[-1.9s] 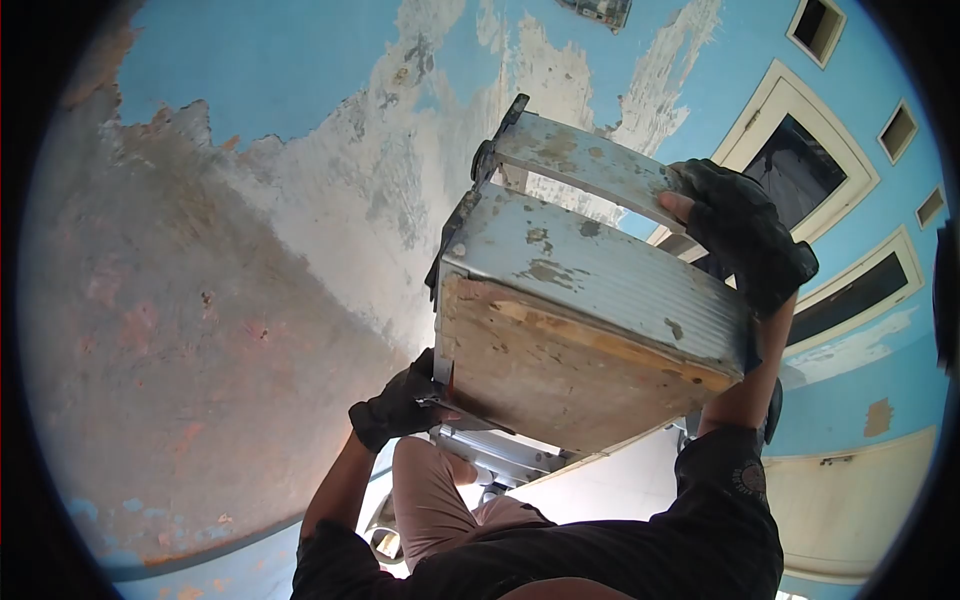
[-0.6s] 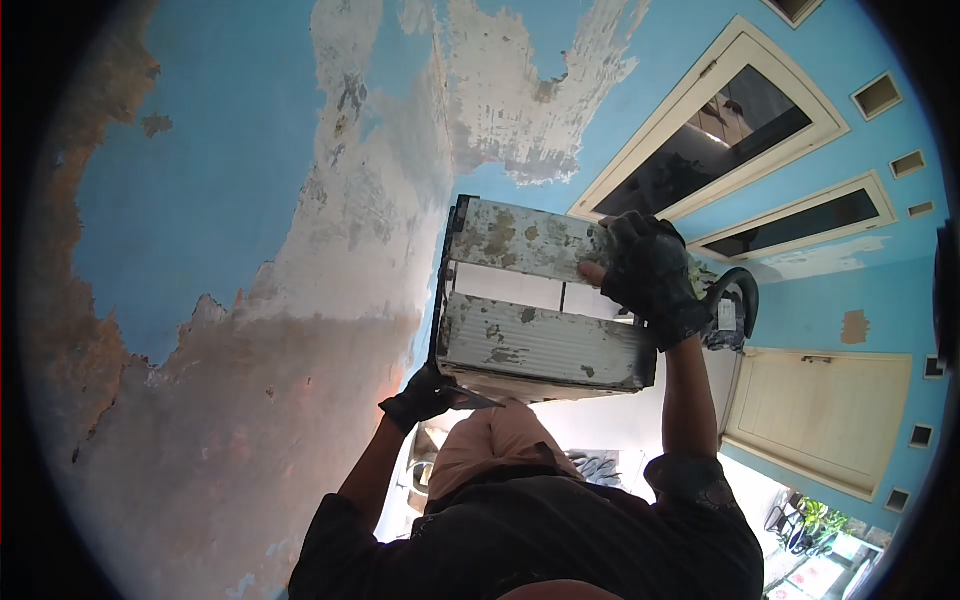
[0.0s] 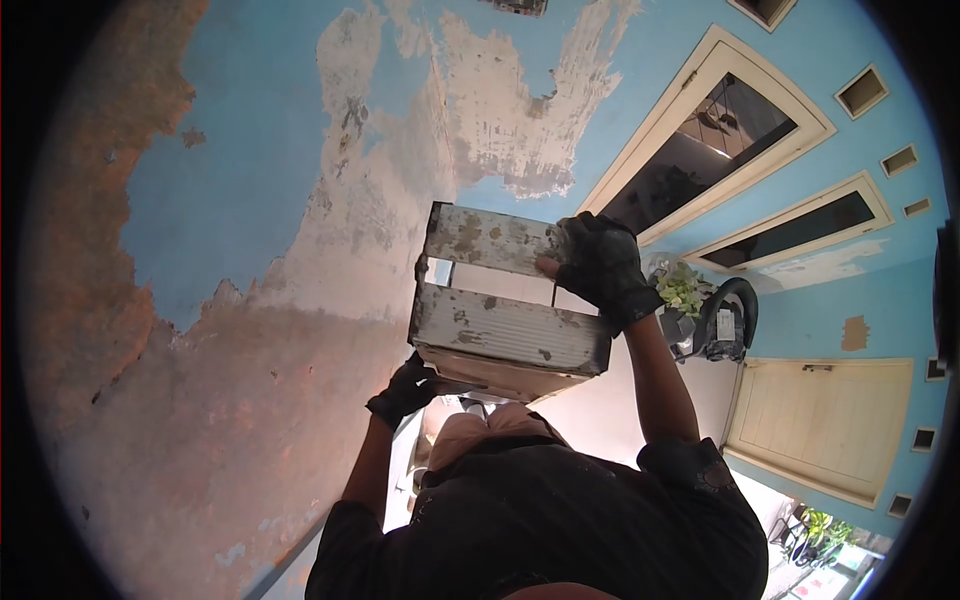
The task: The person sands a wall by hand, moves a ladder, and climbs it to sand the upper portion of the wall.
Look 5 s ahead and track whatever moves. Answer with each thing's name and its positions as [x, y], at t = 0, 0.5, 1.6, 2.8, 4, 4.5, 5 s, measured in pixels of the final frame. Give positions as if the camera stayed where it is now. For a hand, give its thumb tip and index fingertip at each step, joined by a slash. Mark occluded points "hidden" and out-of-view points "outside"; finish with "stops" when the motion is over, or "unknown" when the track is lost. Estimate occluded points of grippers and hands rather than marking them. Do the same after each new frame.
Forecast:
dark sandpaper sheet: [454, 385] [450, 391] [307, 293] [96, 123] hidden hidden hidden
left hand: [439, 387]/[440, 380] [443, 394]/[441, 386] [285, 294]/[280, 283] [459, 345]/[427, 301] [432, 315]/[433, 299] [456, 296]/[449, 274] [466, 232]/[465, 194]
right hand: [549, 267]/[570, 235] [543, 265]/[565, 234] [407, 316]/[363, 252] [101, 210]/[77, 118] unknown

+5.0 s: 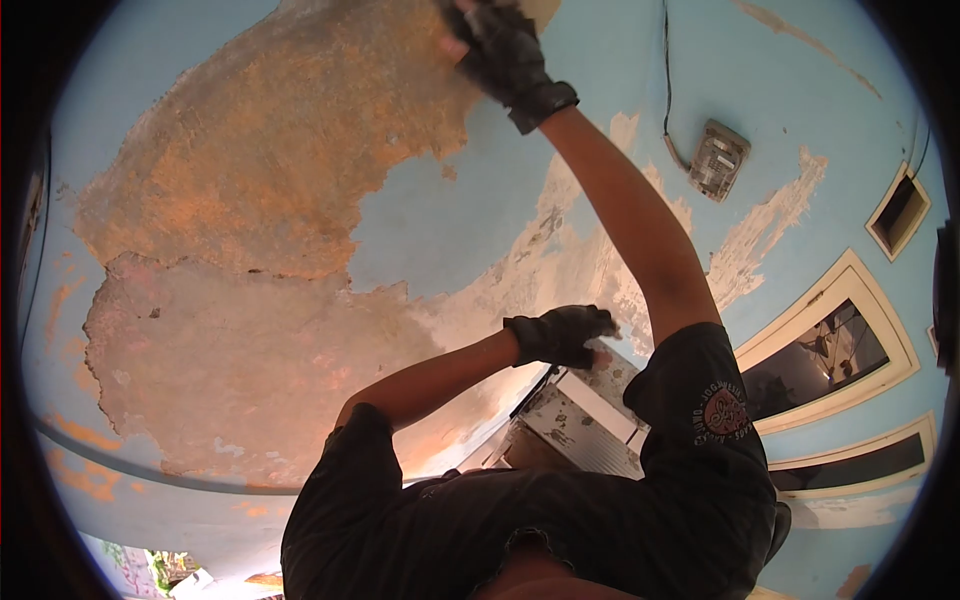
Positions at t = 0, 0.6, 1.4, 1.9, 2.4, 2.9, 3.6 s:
dark sandpaper sheet: [465, 18] outside [525, 0] outside outside outside outside
left hand: [603, 361]/[615, 334] [570, 366]/[583, 341] [596, 388]/[606, 364] [597, 347]/[604, 329] [616, 371]/[618, 352] stops
right hand: [449, 40]/outside outside [508, 18]/outside [529, 6]/outside [562, 3]/outside outside outside

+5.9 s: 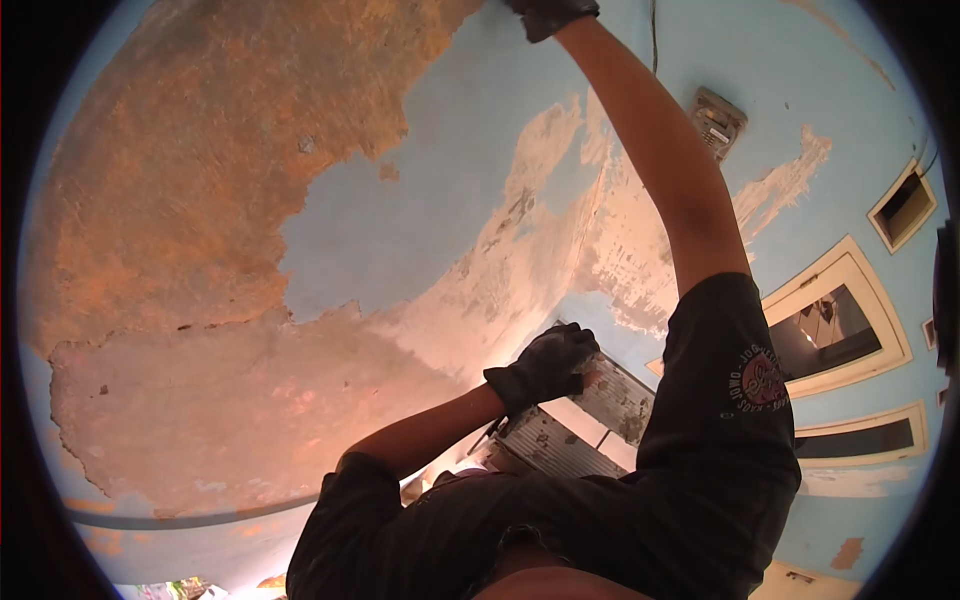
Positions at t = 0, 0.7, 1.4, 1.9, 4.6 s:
left hand: [593, 379]/[590, 354] [563, 376]/[580, 348] [553, 356]/[565, 318] [527, 296]/[530, 259] [535, 317]/[545, 286]

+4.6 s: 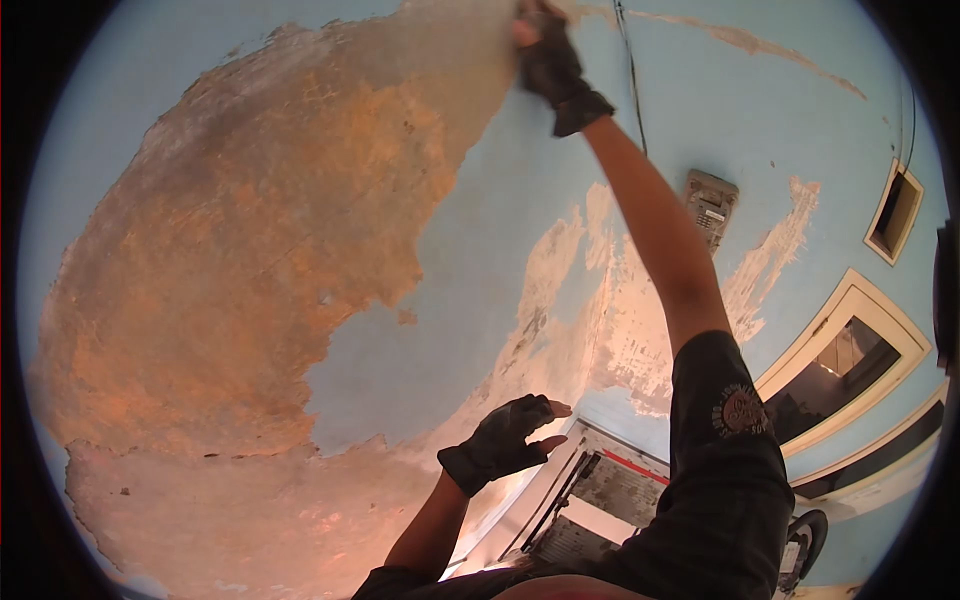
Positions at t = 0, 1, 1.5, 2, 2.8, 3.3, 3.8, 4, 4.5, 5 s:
dark sandpaper sheet: [531, 37] [544, 48] [501, 33] [522, 37] [486, 177] [498, 147] [472, 45] [417, 64] [282, 117] [281, 143]
left hand: [561, 441]/[569, 412] [581, 446]/[589, 420] [592, 447]/[600, 420] [580, 459]/[587, 433] [588, 459]/[597, 430] [591, 461]/[599, 432] [580, 455]/[587, 427] [585, 455]/[595, 429] [583, 463]/[591, 439] [573, 455]/[583, 435]
right hand: [497, 38]/[502, 8] [533, 10]/outside [473, 3]/outside [522, 1]/outside [464, 205]/[470, 141] [473, 164]/[492, 106] [448, 42]/[464, 4] [414, 115]/[426, 79] [300, 164]/[266, 54] [304, 215]/[280, 131]

